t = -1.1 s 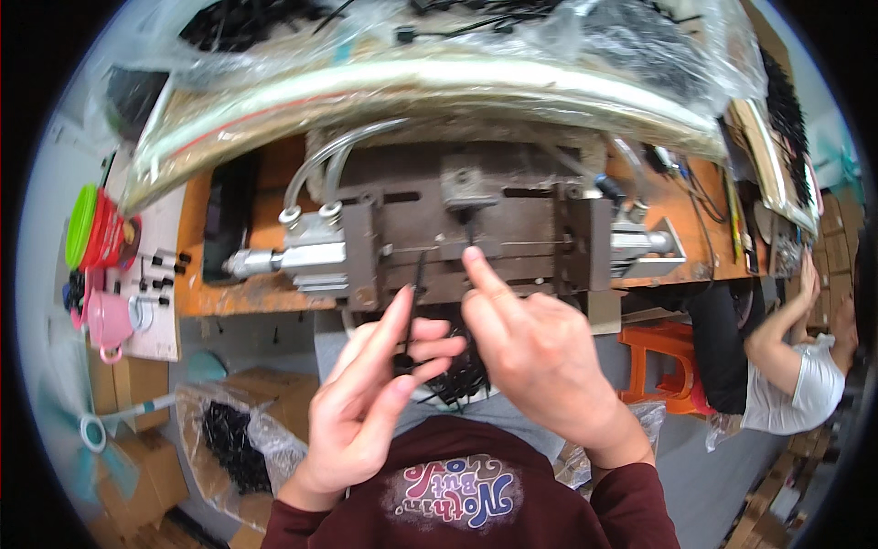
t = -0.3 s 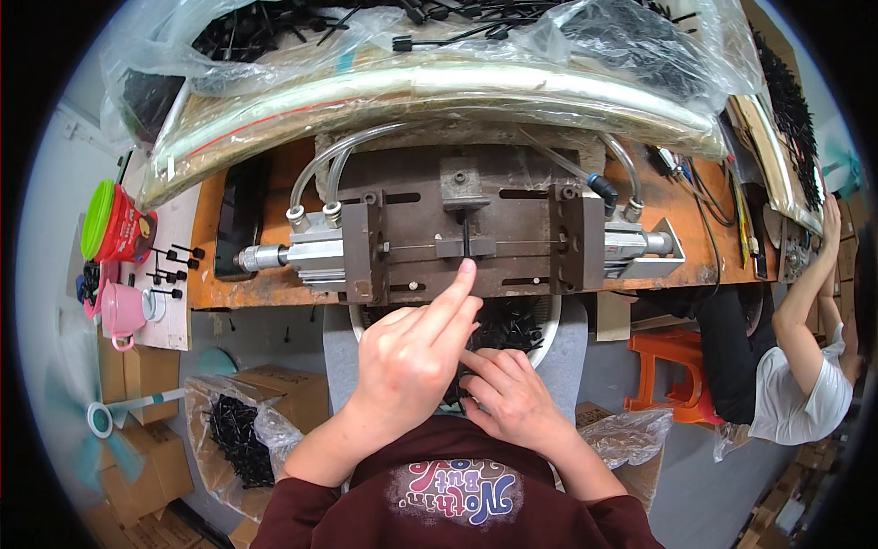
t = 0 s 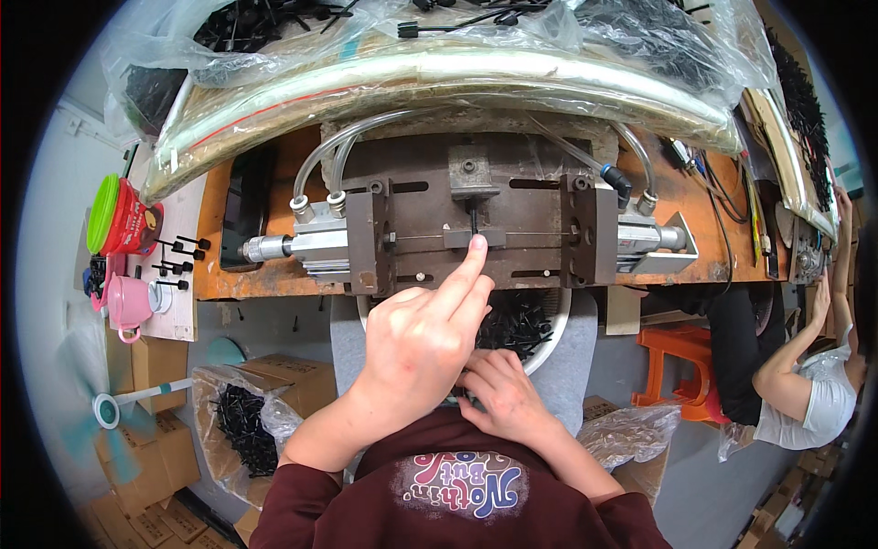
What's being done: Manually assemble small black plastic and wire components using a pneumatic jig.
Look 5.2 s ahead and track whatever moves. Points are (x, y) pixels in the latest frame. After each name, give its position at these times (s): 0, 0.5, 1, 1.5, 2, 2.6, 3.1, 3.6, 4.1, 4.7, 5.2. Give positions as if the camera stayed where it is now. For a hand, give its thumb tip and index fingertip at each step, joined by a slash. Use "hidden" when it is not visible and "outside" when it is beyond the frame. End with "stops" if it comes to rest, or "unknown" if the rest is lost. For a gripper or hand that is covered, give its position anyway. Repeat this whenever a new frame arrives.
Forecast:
white round basket of black parts: (491, 329) (491, 329) (491, 329) (491, 329) (491, 329) (491, 329) (462, 324) (451, 333) (428, 330) (431, 343) (431, 343)
black plastic stem with knob: hidden hidden hidden hidden hidden hidden hidden hidden (583, 40) (623, 38) (631, 63)
left hand: (473, 311)/(475, 286) (465, 309)/(463, 288) (454, 370)/(458, 339) (430, 389)/(439, 328) (435, 351)/(435, 300) (332, 309)/(308, 295) (348, 300)/(339, 280) (356, 297)/(348, 275) (368, 310)/(366, 301) (388, 322)/(376, 323) (420, 395)/(412, 349)
right hand: (465, 400)/(465, 383) (480, 373)/(479, 342) (467, 395)/(456, 360) (455, 364)/(446, 328) (453, 346)/(444, 304) (488, 363)/(471, 317) (536, 316)/(547, 307) (583, 304)/(587, 294) (624, 65)/(607, 50) (633, 62)/(630, 43) (621, 80)/(631, 63)

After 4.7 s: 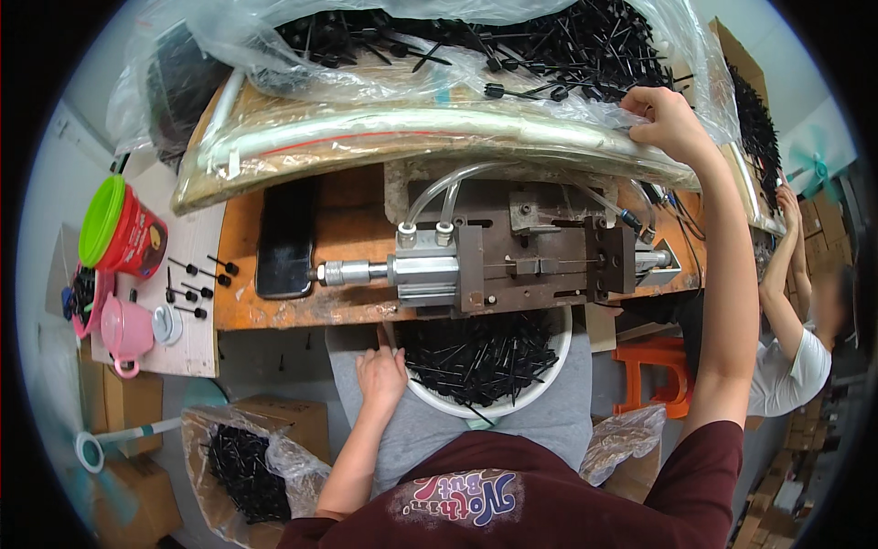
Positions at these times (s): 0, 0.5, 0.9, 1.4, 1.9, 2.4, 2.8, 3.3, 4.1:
black plastic stem with knob: (627, 107) (638, 132) (638, 251) (528, 247) (528, 249) hidden hidden hidden hidden
black plastic stem with knob: (508, 93) (508, 93) (508, 93) (509, 90) (536, 111) (541, 252) (526, 252) (524, 246) hidden
bunch of black plastic stems: hidden hidden hidden hidden hidden (552, 63) (544, 71) (529, 58) (618, 16)
left hand: (402, 353)/(389, 355) (455, 415)/(452, 372) (500, 346)/(519, 314) (489, 86)/(488, 71) (522, 135)/(523, 102) (541, 341)/(549, 313) (524, 330)/(529, 312) (524, 325)/(531, 307) (552, 395)/(555, 360)
right hand: (634, 127)/(631, 110) (632, 146)/(637, 131) (634, 260)/(635, 232) (540, 323)/(531, 302) (537, 326)/(533, 301) (576, 66)/(559, 49) (560, 91)/(545, 72) (540, 84)/(530, 57) (606, 10)/(598, 21)

